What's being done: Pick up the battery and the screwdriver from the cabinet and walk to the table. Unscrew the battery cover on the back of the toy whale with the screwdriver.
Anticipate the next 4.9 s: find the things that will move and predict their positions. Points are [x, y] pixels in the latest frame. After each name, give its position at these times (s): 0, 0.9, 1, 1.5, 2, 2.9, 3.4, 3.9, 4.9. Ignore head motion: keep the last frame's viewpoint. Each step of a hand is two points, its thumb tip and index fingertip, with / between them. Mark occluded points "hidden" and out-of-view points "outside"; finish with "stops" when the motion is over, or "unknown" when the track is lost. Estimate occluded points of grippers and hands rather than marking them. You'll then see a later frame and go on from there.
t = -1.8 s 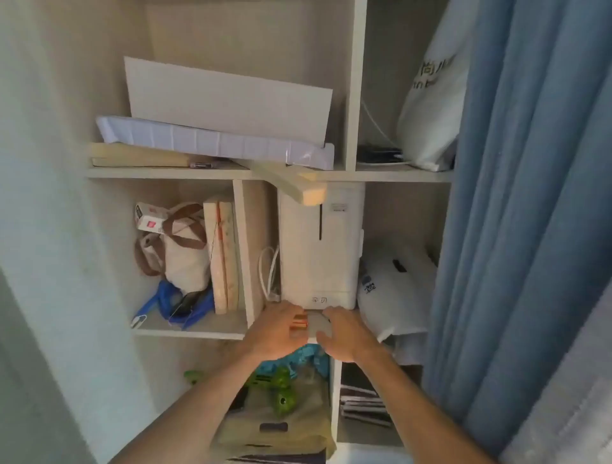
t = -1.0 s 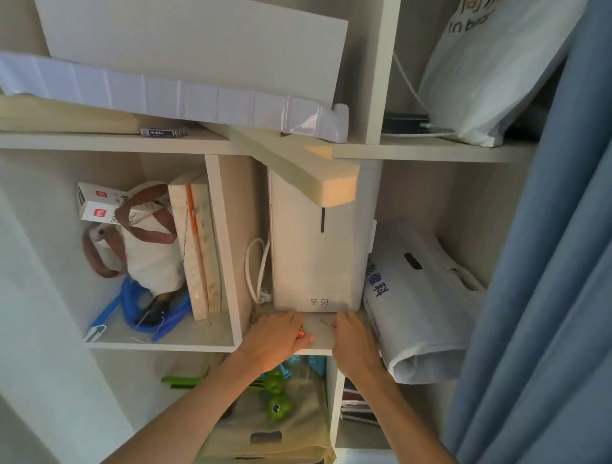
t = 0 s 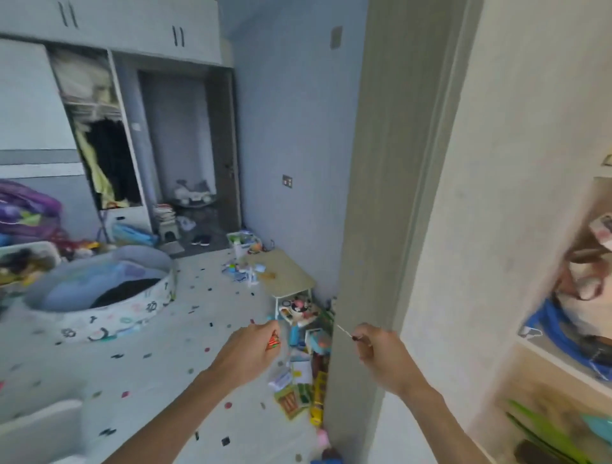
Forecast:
orange battery: [274, 341] [158, 240] [159, 233] [178, 197] [216, 182] [281, 225] [285, 269] [283, 269] [273, 264]
small black screwdriver: [354, 337] [198, 226] [197, 221] [202, 195] [235, 183] [284, 226] [289, 267] [288, 270] [277, 265]
left hand: [277, 341]/[271, 340] [163, 237]/[158, 237] [164, 230]/[160, 230] [180, 195]/[178, 195] [218, 181]/[216, 181] [279, 224]/[279, 222] [282, 269]/[283, 266] [280, 270]/[285, 269] [254, 266]/[261, 268]
right hand: [364, 342]/[355, 347] [200, 228]/[199, 231] [198, 223]/[198, 226] [203, 197]/[203, 199] [234, 184]/[233, 186] [284, 227]/[284, 228] [288, 268]/[289, 269] [287, 271]/[287, 270] [277, 267]/[276, 265]

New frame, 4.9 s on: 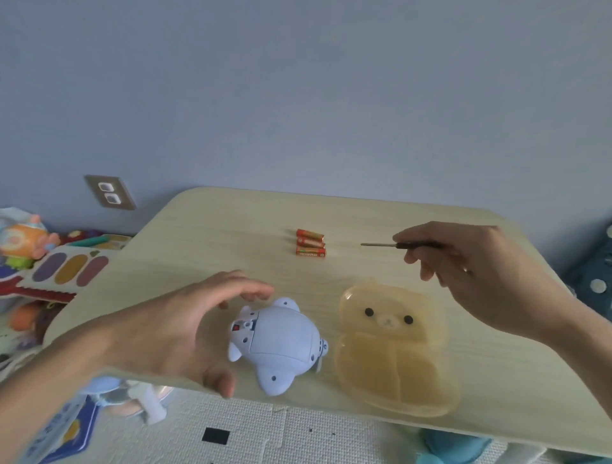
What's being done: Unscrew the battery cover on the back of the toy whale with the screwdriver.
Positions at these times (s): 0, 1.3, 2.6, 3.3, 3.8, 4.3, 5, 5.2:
small black screwdriver: [402, 246] [317, 310] [316, 312] [317, 321] [320, 314] [443, 288] [484, 330] [485, 330]
light blue toy whale: [277, 343] [283, 332] [287, 334] [289, 335] [287, 336] [282, 332] [285, 323] [291, 329]
light blue battery cover: [284, 335] [296, 328] [298, 334] [300, 339] [298, 340] [295, 333] [303, 323] [311, 333]
left hand: [239, 380]/[260, 334] [273, 347]/[285, 286] [279, 355]/[293, 293] [286, 357]/[296, 297] [284, 359]/[297, 299] [265, 360]/[285, 304] [263, 347]/[274, 294] [281, 349]/[285, 290]
right hand: [427, 249]/[399, 246] [339, 315]/[325, 307] [343, 306]/[328, 318] [326, 311]/[340, 322] [337, 312]/[324, 318] [456, 283]/[453, 303] [495, 340]/[493, 335] [496, 343]/[495, 337]

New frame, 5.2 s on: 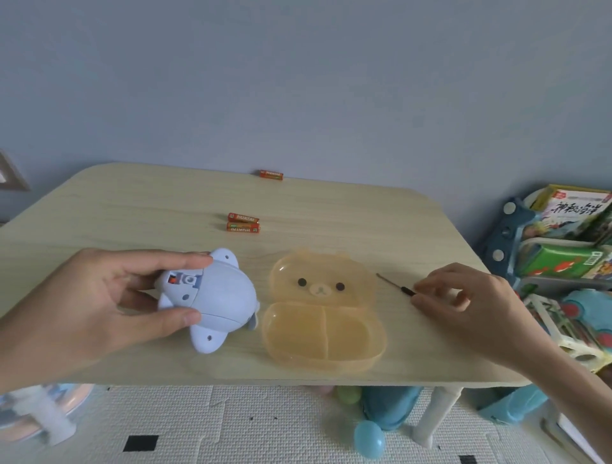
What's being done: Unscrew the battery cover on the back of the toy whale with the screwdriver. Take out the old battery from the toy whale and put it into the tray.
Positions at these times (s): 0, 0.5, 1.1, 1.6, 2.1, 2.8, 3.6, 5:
small black screwdriver: [407, 291] [392, 291] stops
light blue toy whale: [210, 298] [198, 297] [178, 304] [170, 298] [178, 291] [184, 293] [180, 262] [211, 244]
light blue battery cover: [226, 293] [205, 298] [182, 294] [178, 278] [371, 220] [355, 240] stops
dark blue battery: hidden hidden hidden hidden [190, 274] [194, 275] [186, 241] [158, 209]
dark blue battery: hidden hidden hidden hidden [185, 289] [190, 290] [180, 258] [212, 237]
dark blue battery: hidden hidden hidden [172, 301] [182, 305] [186, 306] [178, 274] [210, 250]
left hand: [198, 321]/[204, 258] [181, 315]/[200, 256] [158, 313]/[172, 279] [148, 316]/[172, 256] [158, 318]/[169, 245] [150, 319]/[171, 255] [162, 287]/[187, 243] [154, 216]/[158, 201]
right hand: [416, 301]/[416, 296] [209, 322]/[183, 272] [171, 324]/[135, 281] [176, 310]/[164, 259] [364, 233]/[360, 200] [307, 227]/[299, 209] [199, 299]/[194, 221] [235, 239]/[237, 208]

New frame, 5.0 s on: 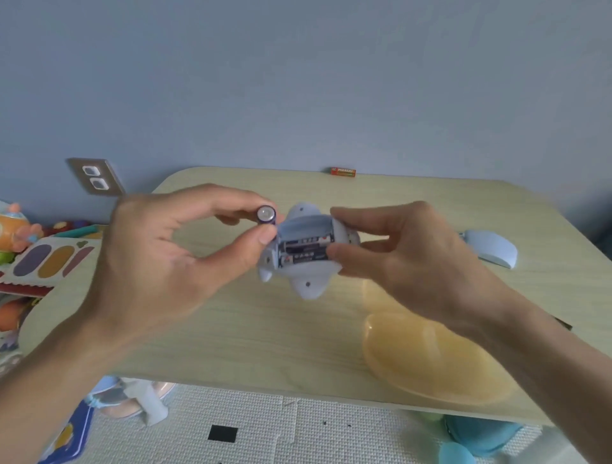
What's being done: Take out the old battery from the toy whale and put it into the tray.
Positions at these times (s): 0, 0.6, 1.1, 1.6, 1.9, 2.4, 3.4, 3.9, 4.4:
light blue toy whale: [307, 249] [394, 219] [396, 220] [303, 244] [279, 265] [278, 285] [277, 295] [272, 293] [273, 285]
dark blue battery: [266, 215] [405, 342] [405, 337] stops
dark blue battery: [307, 242] [393, 217] [395, 218] [305, 241] [282, 261] [285, 280] [287, 289] [272, 285] [309, 255]
dark blue battery: [306, 255] [392, 228] [394, 231] [303, 255] [279, 277] [280, 296] [280, 304] [278, 304] [274, 297]
left hand: [264, 223]/[266, 207] [430, 359]/[429, 340] [401, 270]/[393, 262] [289, 293]/[291, 206] [254, 299]/[272, 222] [254, 309]/[278, 238] [253, 315]/[282, 259] [250, 316]/[276, 254] [247, 312]/[274, 248]
right hand: [334, 245]/[330, 210] [424, 224]/[425, 195] [429, 232]/[430, 195] [337, 250]/[331, 213] [307, 277]/[288, 239] [288, 326]/[262, 273] [291, 335]/[260, 290] [270, 293]/[277, 275] [307, 255]/[305, 253]

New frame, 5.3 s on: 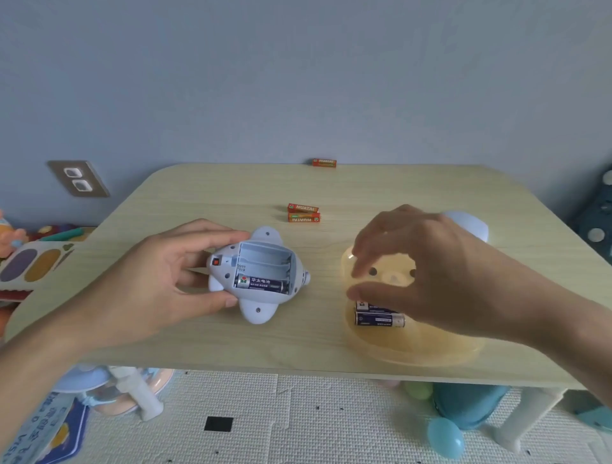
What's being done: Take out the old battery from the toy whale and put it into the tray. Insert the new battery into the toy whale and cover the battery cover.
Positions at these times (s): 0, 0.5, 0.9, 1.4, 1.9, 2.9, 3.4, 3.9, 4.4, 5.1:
light blue toy whale: [260, 273] [261, 274] [266, 280] [267, 277] [267, 281] [258, 282] [266, 278] [241, 251] [268, 260] [269, 266]
dark blue battery: [262, 283] [264, 284] [263, 285] [262, 286] [260, 289] [270, 290] [262, 289] [374, 305] [390, 348] [381, 342]
left hand: [233, 301]/[253, 235] [241, 312]/[250, 243] [280, 348]/[284, 296] [284, 339]/[279, 296] [285, 355]/[286, 300] [273, 296]/[268, 283] [283, 304]/[270, 288] [374, 323]/[374, 304] [392, 336]/[394, 320] [253, 293]/[252, 241]
right hand: [346, 298]/[350, 285] [279, 310]/[264, 227] [277, 310]/[255, 237] [277, 306]/[254, 234] [279, 304]/[256, 241] [272, 306]/[253, 239] [281, 299]/[258, 236] [312, 259]/[291, 267] [328, 256]/[283, 219] [293, 292]/[283, 228]

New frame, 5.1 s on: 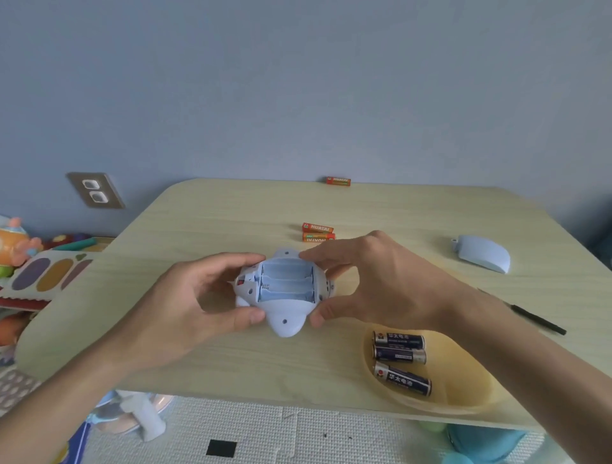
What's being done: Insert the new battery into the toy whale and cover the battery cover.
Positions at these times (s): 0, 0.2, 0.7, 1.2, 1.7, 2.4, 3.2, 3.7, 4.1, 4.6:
orange battery: [338, 181] [338, 181] [338, 181] [335, 181] [282, 248] [284, 280] [287, 277] [290, 276] [290, 278] [284, 277]
orange battery: [318, 229] [318, 229] [318, 229] [318, 229] [318, 229] [318, 229] [318, 229] [323, 225] [310, 228] [285, 287]
light blue toy whale: [285, 289] [284, 293] [280, 288] [287, 295] [288, 299] [285, 305] [281, 295] stops
left hand: [268, 317]/[269, 263] [265, 328]/[268, 267] [261, 324]/[263, 254] [265, 329]/[269, 263] [266, 331]/[266, 269] [260, 326]/[266, 267] stops
right hand: [310, 318]/[300, 249] [338, 252]/[329, 215] [343, 186]/[343, 179] [338, 180]/[329, 167] [291, 253]/[272, 232] [293, 281]/[277, 272] [329, 208]/[326, 202] [313, 220]/[305, 210] [322, 223]/[316, 210] [300, 292]/[292, 281]

